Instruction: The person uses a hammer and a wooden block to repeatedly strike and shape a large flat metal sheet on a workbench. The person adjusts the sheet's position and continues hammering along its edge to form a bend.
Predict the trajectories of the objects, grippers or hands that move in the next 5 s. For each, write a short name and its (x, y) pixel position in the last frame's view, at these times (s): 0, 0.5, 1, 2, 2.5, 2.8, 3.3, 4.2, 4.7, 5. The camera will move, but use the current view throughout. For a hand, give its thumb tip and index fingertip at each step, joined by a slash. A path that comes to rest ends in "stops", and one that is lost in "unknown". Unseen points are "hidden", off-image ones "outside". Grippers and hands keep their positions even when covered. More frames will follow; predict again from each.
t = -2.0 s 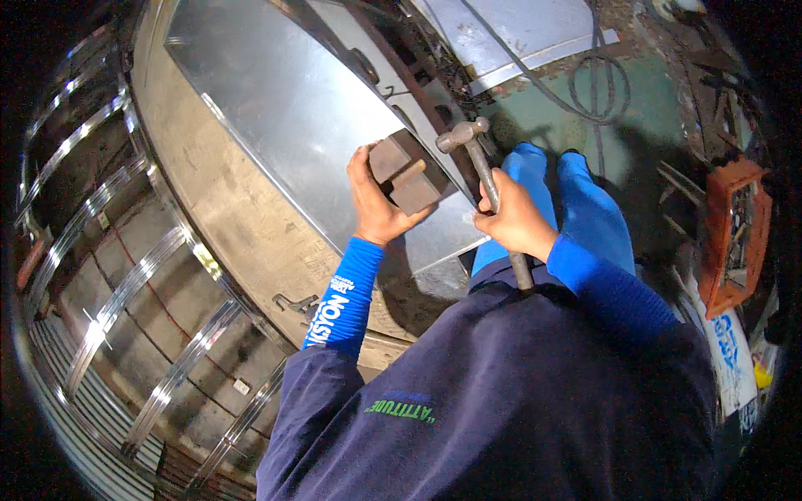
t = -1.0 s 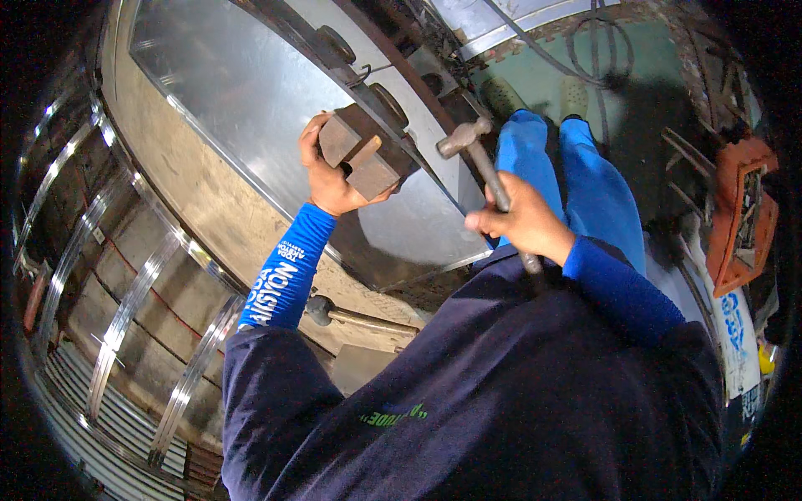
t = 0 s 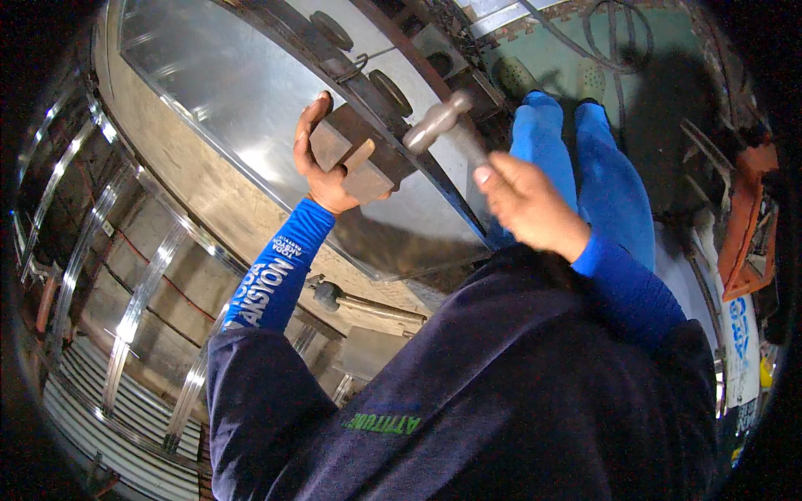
ball-peen hammer: (476, 157) (539, 128) (521, 131) (514, 112) (540, 92) (520, 90) (503, 93) (419, 112) (480, 77) (430, 118)
right hand: (483, 169)/(493, 191) (520, 120)/(520, 152) (517, 125)/(514, 156) (498, 109)/(504, 143) (513, 84)/(511, 115) (493, 84)/(499, 122) (471, 97)/(478, 124) (421, 118)/(444, 148) (465, 72)/(477, 110) (433, 118)/(457, 150)

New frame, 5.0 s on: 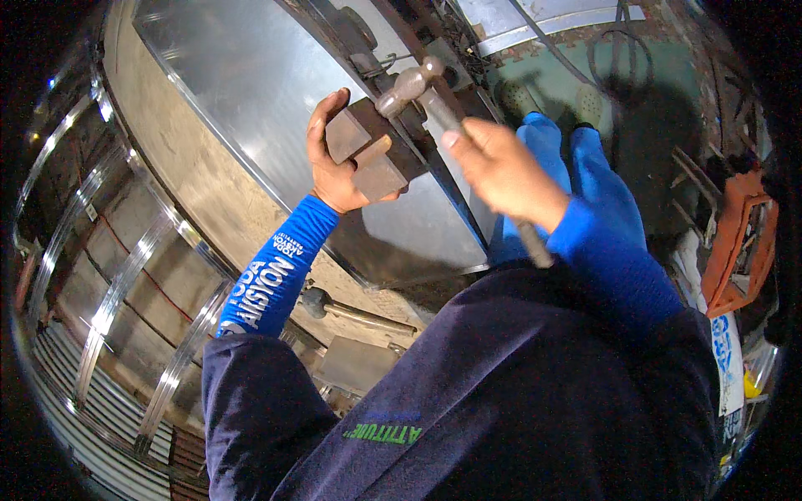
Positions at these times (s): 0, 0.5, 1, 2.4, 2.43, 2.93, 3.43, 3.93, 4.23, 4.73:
ball-peen hammer: (451, 125) (507, 131) (461, 139) (543, 158) (542, 156) (587, 140) (514, 162) (498, 152) (479, 164) (504, 139)
large flat metal sheet: (276, 110) (276, 110) (271, 107) (283, 94) stops
left hand: (407, 180)/(335, 108) (408, 191)/(326, 119) (399, 167)/(325, 99) (396, 174)/(324, 102) (395, 175)/(323, 103) (398, 186)/(323, 115) (394, 180)/(318, 118) (391, 188)/(321, 120) (398, 177)/(321, 116) (393, 182)/(316, 119)
right hand: (455, 126)/(472, 160) (486, 138)/(500, 167) (432, 181)/(458, 159) (529, 158)/(528, 183) (531, 152)/(528, 179) (562, 139)/(550, 168) (517, 167)/(514, 196) (503, 149)/(507, 185) (505, 146)/(507, 178) (506, 134)/(512, 173)

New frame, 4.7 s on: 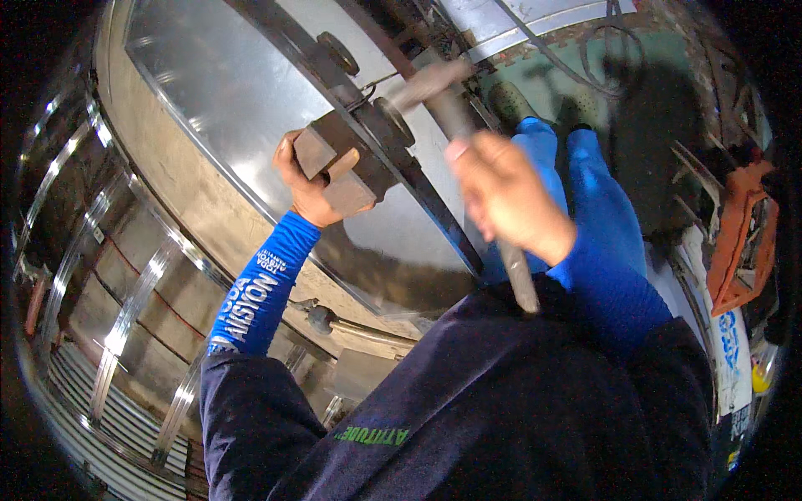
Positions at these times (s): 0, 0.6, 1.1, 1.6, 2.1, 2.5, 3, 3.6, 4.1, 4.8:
ball-peen hammer: (464, 140) (499, 115) (417, 147) (454, 117) (504, 81) (495, 109) (445, 149) (431, 146) (444, 163) (497, 86)
grooved brown block: (342, 163) (346, 159) (343, 165) (341, 163) (346, 157) (346, 155) (333, 133) (342, 133) (322, 115) (303, 111)
large flat metal sheet: (257, 123) (257, 123) (257, 123) (257, 123) (257, 123) (257, 123) (259, 136) (263, 141) (247, 109) (246, 104)
left hand: (372, 193)/(289, 141) (372, 190)/(288, 140) (373, 192)/(291, 143) (375, 191)/(296, 137) (374, 187)/(295, 133) (381, 190)/(293, 132) (369, 156)/(286, 104) (367, 158)/(301, 116) (347, 141)/(280, 93) (338, 138)/(276, 94)
right hand: (464, 135)/(476, 175) (469, 106)/(473, 150) (423, 147)/(440, 170) (443, 111)/(456, 145) (489, 61)/(484, 99) (473, 111)/(487, 136) (420, 190)/(449, 165) (419, 187)/(431, 165) (428, 208)/(445, 187) (483, 78)/(481, 95)

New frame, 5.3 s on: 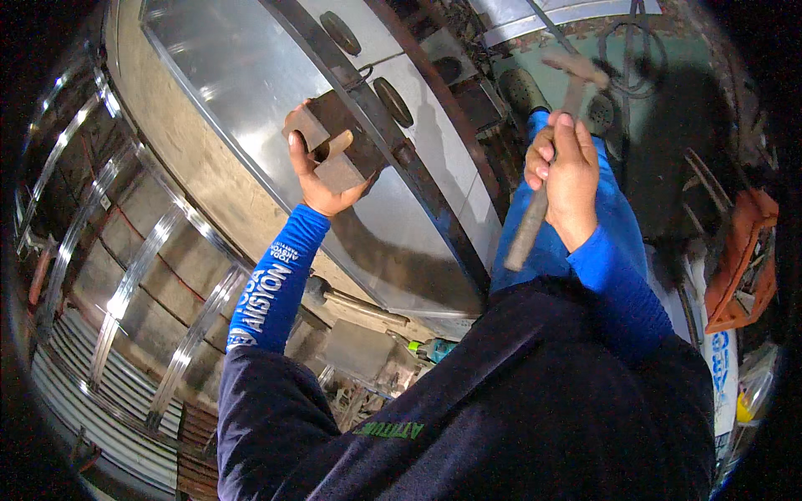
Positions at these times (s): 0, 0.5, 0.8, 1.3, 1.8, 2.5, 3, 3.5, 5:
ball-peen hammer: (563, 128) (477, 150) (544, 134) (422, 164) (467, 134) (420, 148) (482, 104) (454, 110) (420, 154)
grooved brown block: (335, 142) (334, 143) (331, 146) (329, 149) (327, 151) hidden hidden hidden (317, 145)
large flat metal sheet: (271, 128) (271, 128) (271, 128) (271, 128) (271, 128) (271, 128) (271, 128) (271, 128) (246, 125)
left hand: (312, 151)/(329, 117) (305, 154)/(327, 115) (305, 157)/(321, 116) (308, 161)/(317, 119) (304, 166)/(312, 120) unknown
right hand: (544, 120)/(529, 127) (473, 157)/(474, 171) (509, 130)/(503, 157) (428, 168)/(440, 180) (456, 145)/(463, 165) (415, 154)/(432, 169) (465, 103)/(470, 130) (437, 108)/(445, 128) (394, 198)/(419, 171)

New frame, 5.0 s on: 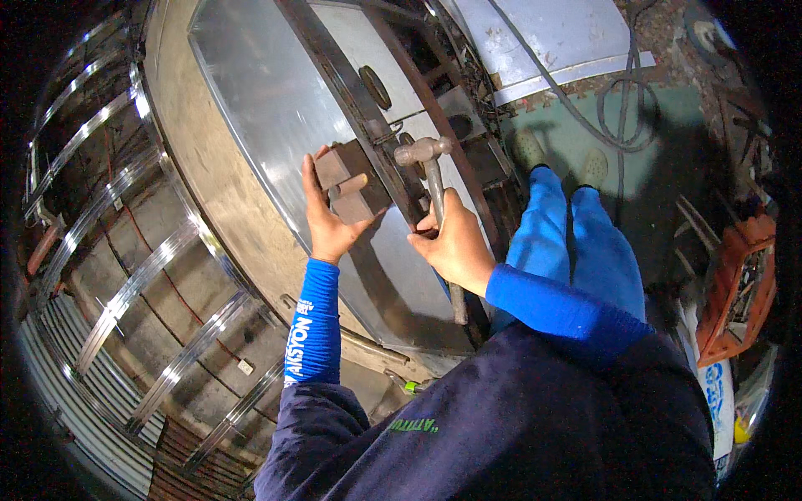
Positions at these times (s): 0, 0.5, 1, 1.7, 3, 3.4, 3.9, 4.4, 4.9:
ball-peen hammer: (436, 200) (441, 204) (478, 191) (423, 169) (434, 146) (431, 133) (499, 114) (482, 123) (402, 130)
grooved brown block: (351, 183) (331, 146) (327, 135) (329, 137) (329, 143) stops
large flat metal sheet: (296, 153) (282, 140) (280, 158) stops
left hand: (389, 210)/(306, 150) (365, 173)/(286, 117) (364, 168)/(276, 119) (364, 166)/(277, 122) (369, 170)/(280, 127) (371, 171)/(278, 129) (385, 172)/(287, 122) stops
right hand: (411, 237)/(434, 215) (417, 238)/(437, 217) (459, 195)/(464, 205) (437, 162)/(438, 179) (430, 142)/(436, 169) (425, 132)/(430, 157) (496, 100)/(485, 123) (467, 113)/(457, 138) (407, 123)/(409, 148)

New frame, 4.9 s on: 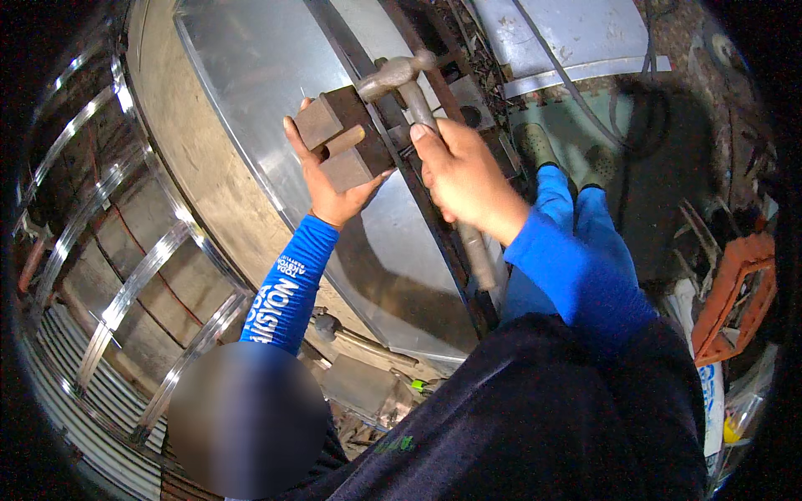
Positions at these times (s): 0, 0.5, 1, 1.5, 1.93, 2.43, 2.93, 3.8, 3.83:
ball-peen hammer: (426, 128) (461, 106) (516, 121) (445, 176) (447, 185) (625, 245) (648, 206) (574, 124) (575, 122)
grooved brown block: (343, 138) (343, 137) (340, 134) (338, 130) (335, 129) (336, 132) (357, 154) (324, 114) (323, 113)
left hand: (397, 172)/(285, 117) (393, 167)/(282, 117) (390, 166)/(281, 116) (388, 163)/(280, 114) (390, 161)/(279, 113) (384, 158)/(287, 115) (393, 180)/(303, 134) (365, 150)/(276, 76) (366, 152)/(278, 76)
right hand: (432, 121)/(433, 150) (454, 95)/(455, 132) (492, 106)/(488, 137) (459, 158)/(462, 190) (434, 191)/(450, 217) (610, 236)/(617, 241) (627, 196)/(632, 205) (557, 107)/(553, 130) (560, 105)/(555, 126)

